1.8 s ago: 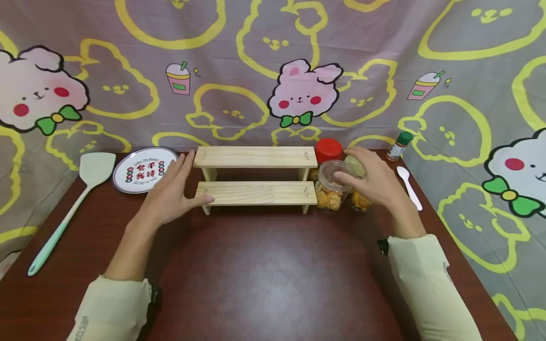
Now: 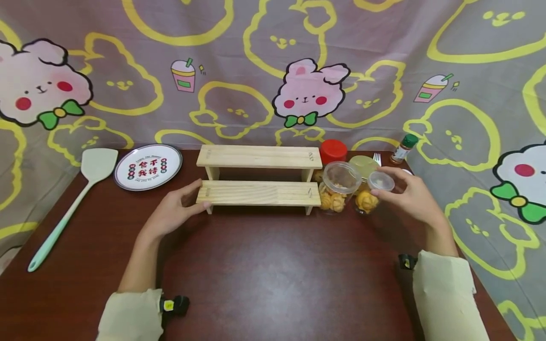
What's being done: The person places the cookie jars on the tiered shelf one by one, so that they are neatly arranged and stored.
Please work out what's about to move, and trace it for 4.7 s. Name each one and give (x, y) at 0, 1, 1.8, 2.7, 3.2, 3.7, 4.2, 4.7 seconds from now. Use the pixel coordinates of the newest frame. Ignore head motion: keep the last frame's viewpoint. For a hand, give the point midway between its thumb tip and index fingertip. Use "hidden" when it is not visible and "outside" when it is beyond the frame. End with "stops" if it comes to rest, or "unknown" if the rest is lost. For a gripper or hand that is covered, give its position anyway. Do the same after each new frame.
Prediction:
slim clear cookie jar with translucent lid: (374, 192) (375, 187) (385, 163) (357, 143) (327, 143) (307, 143) (281, 141) (262, 137)
right hand: (375, 181) (380, 174) (389, 149) (365, 131) (334, 129) (313, 129) (285, 127) (260, 122)

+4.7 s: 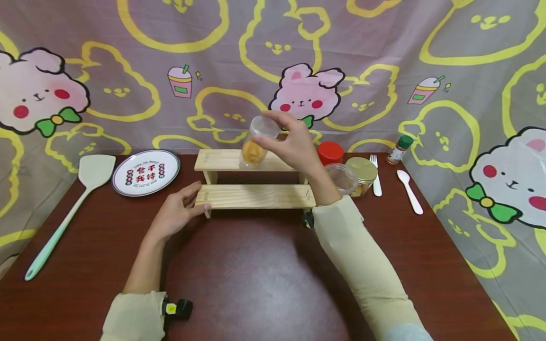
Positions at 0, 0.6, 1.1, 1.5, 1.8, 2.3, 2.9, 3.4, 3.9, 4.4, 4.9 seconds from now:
slim clear cookie jar with translucent lid: (258, 141) (238, 136) (233, 134) (228, 135) (225, 135) stops
right hand: (257, 127) (234, 118) (226, 117) (220, 116) (216, 115) (213, 115) (216, 114) (227, 120) (248, 131) (265, 138) (282, 144)

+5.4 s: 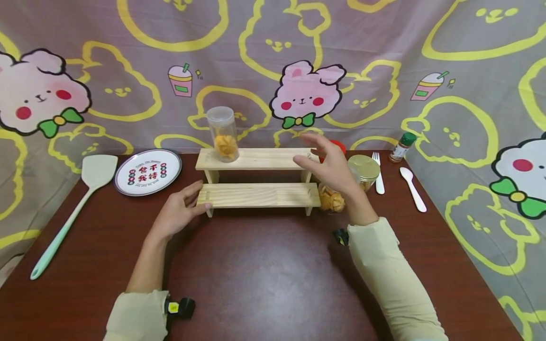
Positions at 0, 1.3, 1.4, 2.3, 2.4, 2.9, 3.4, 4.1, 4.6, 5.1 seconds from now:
wide clear cookie jar with clear lid: (334, 195) (334, 195) (334, 195) (338, 185) (338, 186) (337, 185) (339, 184) (342, 177) (337, 163) (320, 146)
right hand: (298, 147) (340, 161) (341, 162) (341, 172) (341, 173) (341, 174) (344, 173) (347, 162) (345, 147) (329, 125)

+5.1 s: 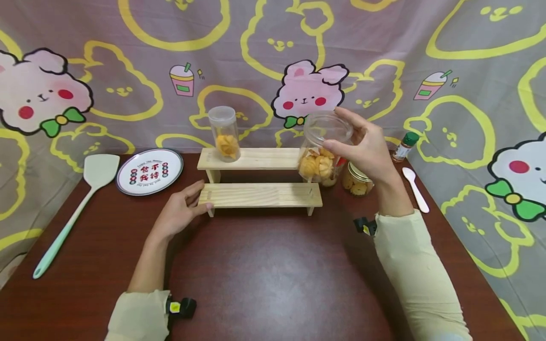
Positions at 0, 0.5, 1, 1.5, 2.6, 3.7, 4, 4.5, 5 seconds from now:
wide clear cookie jar with clear lid: (322, 148) (304, 139) (296, 134) stops
cookie jar with red lid: (329, 171) (329, 171) (329, 171) (329, 171) (329, 171) (332, 163) (332, 163) (336, 163) (340, 163)
right hand: (331, 126) (308, 118) (299, 112) (303, 112) (329, 137) (331, 147) (332, 147) (336, 147) (341, 146)

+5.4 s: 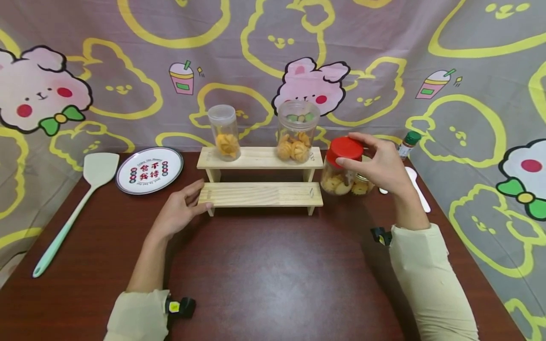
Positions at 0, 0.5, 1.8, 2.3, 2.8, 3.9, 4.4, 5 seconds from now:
cookie jar with red lid: (341, 166) (328, 172) (266, 177) (244, 175) (235, 175) stops
right hand: (342, 148) (332, 152) (264, 158) (239, 156) (228, 157) (229, 160) (256, 160) (296, 156)

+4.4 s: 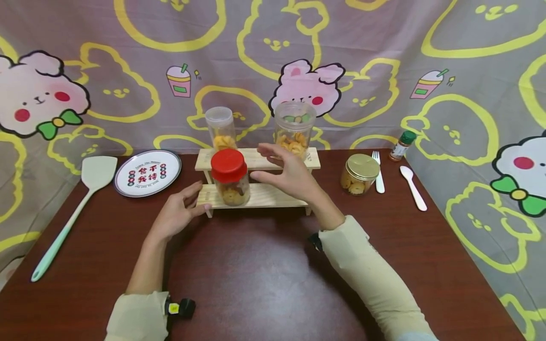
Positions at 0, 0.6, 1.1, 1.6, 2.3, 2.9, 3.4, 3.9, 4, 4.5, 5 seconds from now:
short cookie jar with gold lid: (359, 174) (359, 174) (359, 174) (359, 174) (357, 174) (357, 174) (354, 172) (350, 169) (347, 171) (335, 171) (321, 175)
right hand: (254, 161) (293, 157) (337, 154) (360, 156) (364, 163) (364, 164) (361, 163) (356, 158) (354, 158) (342, 160) (327, 165)

